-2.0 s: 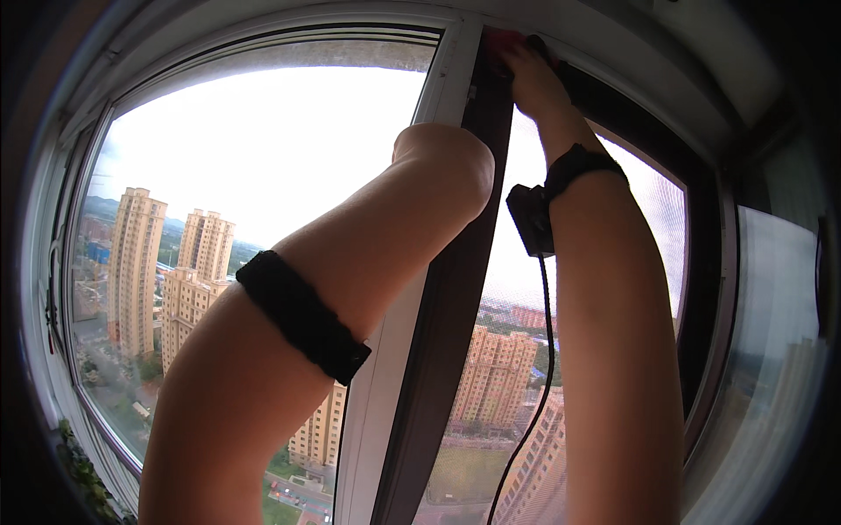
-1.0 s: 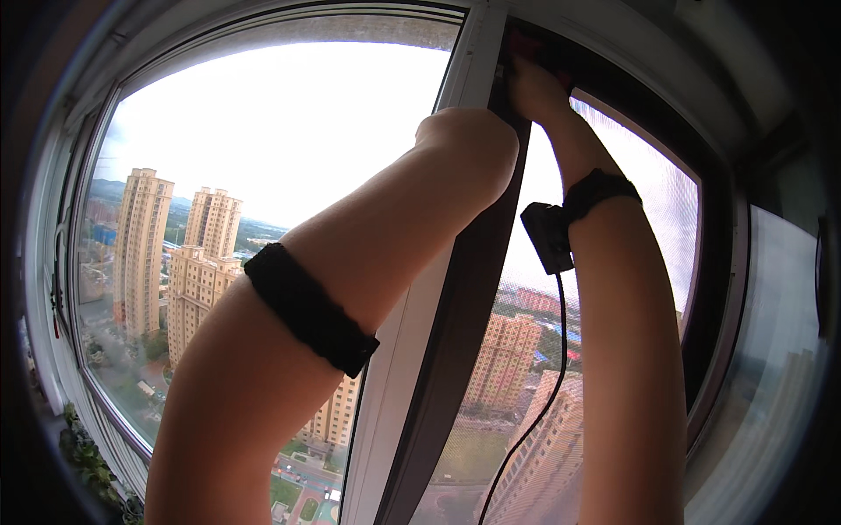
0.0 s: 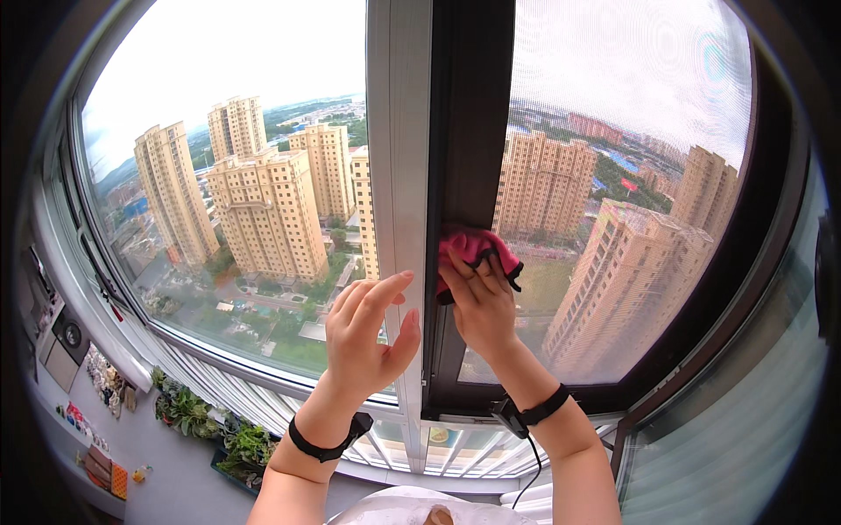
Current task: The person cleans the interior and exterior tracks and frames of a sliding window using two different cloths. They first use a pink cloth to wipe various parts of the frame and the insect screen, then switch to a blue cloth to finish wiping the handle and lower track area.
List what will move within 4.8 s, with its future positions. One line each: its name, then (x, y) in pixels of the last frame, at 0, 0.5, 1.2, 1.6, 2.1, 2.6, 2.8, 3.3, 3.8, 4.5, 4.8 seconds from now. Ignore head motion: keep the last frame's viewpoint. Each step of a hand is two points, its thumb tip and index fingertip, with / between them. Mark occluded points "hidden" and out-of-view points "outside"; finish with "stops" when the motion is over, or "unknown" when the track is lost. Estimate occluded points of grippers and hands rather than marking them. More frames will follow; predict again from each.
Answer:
pink cloth with black trim: (476, 257) (456, 372) (453, 395) (456, 396) (461, 396) (451, 407) (455, 410) (522, 411) (523, 168) outside hidden
left hand: (410, 311)/(410, 274) (372, 351)/(359, 321) (385, 371)/(372, 343) (388, 372)/(381, 348) (390, 376)/(385, 353) (404, 386)/(409, 375) (418, 384)/(425, 371) (466, 366)/(476, 353) (443, 312)/(451, 289) outside outside
right hand: (458, 292)/(445, 267) (449, 394)/(434, 382) (435, 414)/(431, 405) (449, 414)/(447, 409) (436, 409)/(428, 401) (437, 429)/(428, 414) (459, 431)/(450, 418) (541, 406)/(526, 396) (505, 219)/(520, 166) outside unknown

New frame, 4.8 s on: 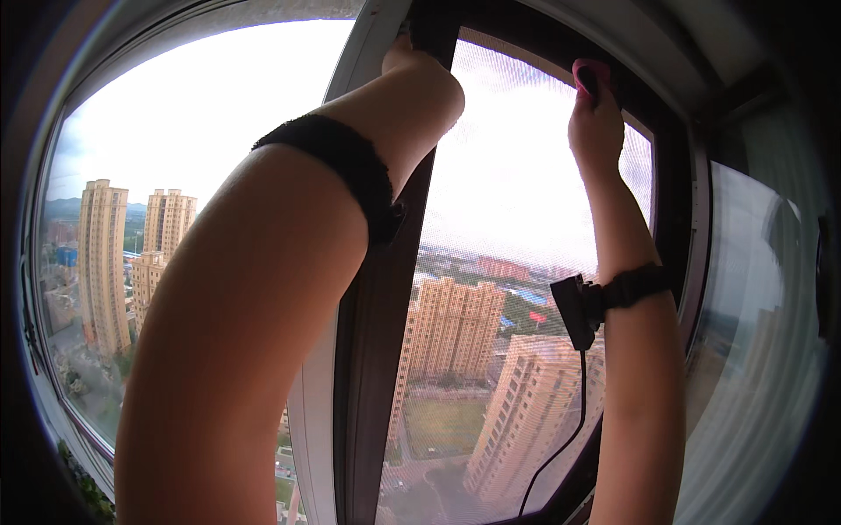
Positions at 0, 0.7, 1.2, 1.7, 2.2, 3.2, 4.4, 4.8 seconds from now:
pink cloth with black trim: (590, 79) (495, 31) (571, 66) (677, 161) (680, 166) (671, 145) (678, 285) (659, 352)
left hand: (436, 117)/(419, 91) (409, 145)/(435, 84) (398, 148)/(430, 85) (386, 117)/(412, 70) (383, 82)/(410, 62) (317, 80)/(374, 58) unknown
right hand: (580, 86)/(589, 75) (508, 50)/(499, 22) (572, 71)/(575, 56) (686, 154)/(690, 163) (693, 153)/(697, 158) (665, 121)/(672, 108) (669, 304)/(678, 279) (644, 369)/(659, 343)

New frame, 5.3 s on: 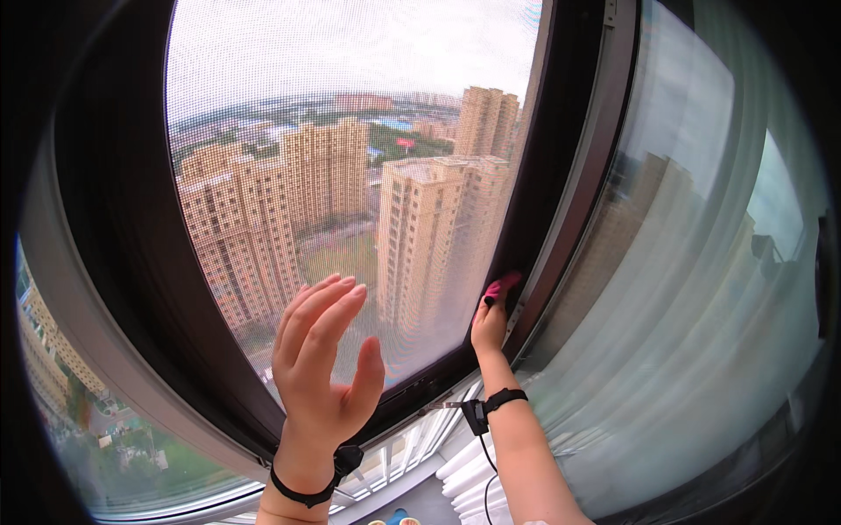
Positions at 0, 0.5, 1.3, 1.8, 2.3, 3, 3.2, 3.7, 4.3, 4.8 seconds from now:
pink cloth with black trim: (501, 289) (475, 349) outside (587, 9) outside outside outside (602, 50) (544, 222) (525, 278)
left hand: (366, 338)/(361, 294) (409, 361)/(414, 333) (501, 300)/(499, 270) (535, 278)/(543, 248) (534, 283)/(541, 250) (536, 294)/(548, 251) (531, 291)/(542, 247) (500, 282)/(502, 257) (419, 318)/(424, 297) (411, 332)/(416, 316)
right hand: (485, 297)/(503, 281) (461, 350)/(467, 352) outside (584, 7)/(593, 15) outside outside (585, 4)/(589, 2) (580, 70)/(588, 58) (523, 238)/(532, 212) (501, 290)/(506, 279)

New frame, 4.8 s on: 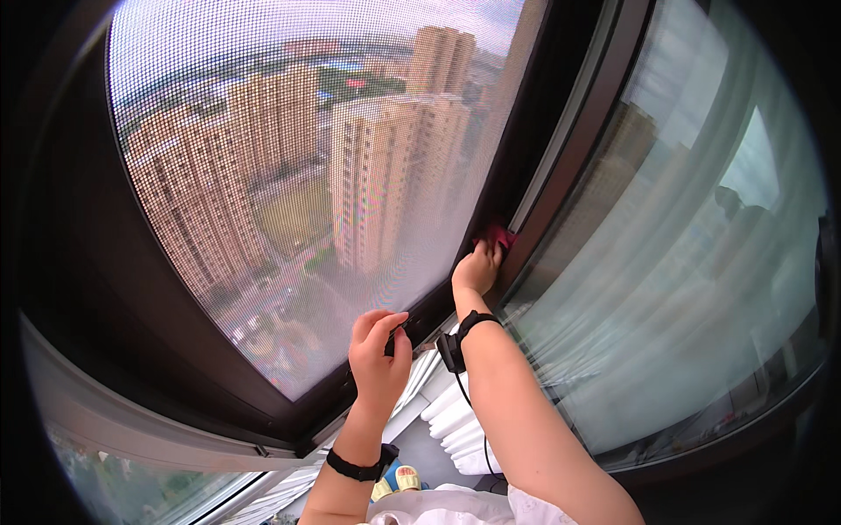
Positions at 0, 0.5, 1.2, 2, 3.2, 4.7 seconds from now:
pink cloth with black trim: (498, 239) (463, 298) (447, 316) (430, 333) (374, 379) (407, 348)
left hand: (400, 332)/(402, 318) (397, 359)/(399, 349) (400, 352)/(405, 341) (330, 379)/(338, 368) (307, 404)/(316, 392) (345, 384)/(355, 370)
right hand: (475, 253)/(479, 241) (456, 306)/(456, 300) (441, 325)/(439, 322) (406, 359)/(406, 353) (390, 387)/(377, 383) (401, 351)/(405, 348)

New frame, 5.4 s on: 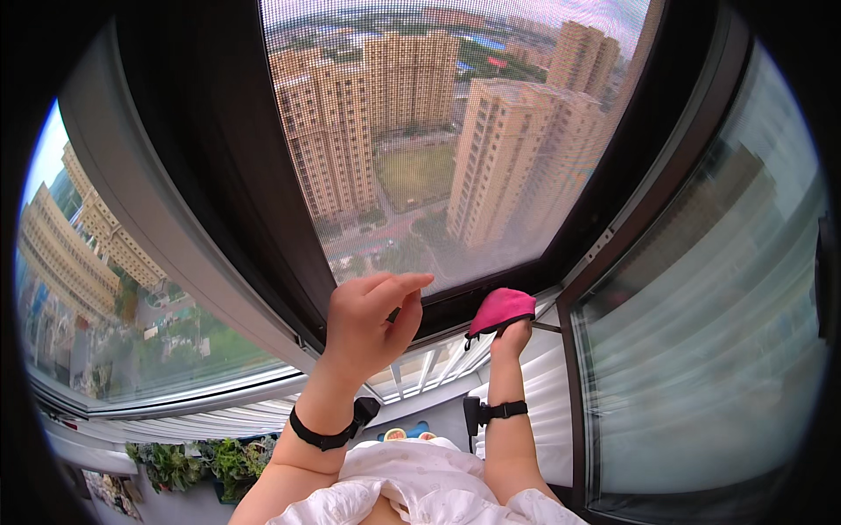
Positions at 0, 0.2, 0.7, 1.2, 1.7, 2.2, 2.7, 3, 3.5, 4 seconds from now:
pink cloth with black trim: (501, 311) (510, 313) (475, 308) (462, 314) (464, 311) (465, 312) (467, 313) (473, 320) (452, 319) (483, 329)
left hand: (406, 296)/(425, 282) (404, 294)/(422, 280) (395, 293)/(410, 277) (404, 298)/(423, 283) (402, 300)/(422, 286) (389, 307)/(401, 289) (400, 307)/(417, 293) (408, 308)/(425, 296) (409, 311)/(422, 296) (449, 312)/(456, 335)
right hand: (526, 301)/(516, 300) (528, 301)/(513, 295) (464, 315)/(469, 304) (454, 307)/(454, 303) (459, 308)/(463, 307) (451, 320)/(459, 312) (463, 307)/(469, 304) (493, 307)/(470, 302) (463, 302)/(449, 297) (506, 308)/(484, 304)

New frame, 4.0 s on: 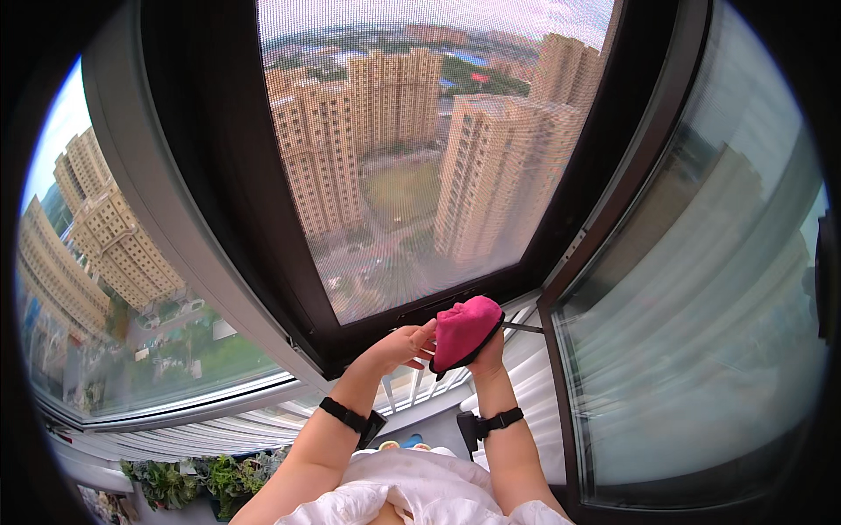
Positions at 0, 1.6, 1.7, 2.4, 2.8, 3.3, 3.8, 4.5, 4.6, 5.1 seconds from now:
pink cloth with black trim: (465, 331) (485, 312) (484, 318) (500, 326) (526, 289) (491, 303) (367, 364) (401, 346) (452, 316) (459, 328)
left hand: (431, 316)/(439, 339) (461, 329)/(472, 323) (461, 328)/(473, 326) (443, 322)/(452, 317) (429, 338)/(435, 334) (412, 303)/(421, 295) (356, 297)/(364, 285) (342, 296)/(353, 286) (349, 296)/(360, 286) (421, 307)/(428, 297)
right hand: (487, 310)/(465, 307) (504, 319)/(501, 307) (505, 326)/(504, 313) (507, 321)/(513, 317) (518, 298)/(525, 296) (482, 319)/(484, 318) (371, 386)/(361, 379) (413, 334)/(411, 333) (466, 316)/(461, 314) (476, 334)/(470, 332)

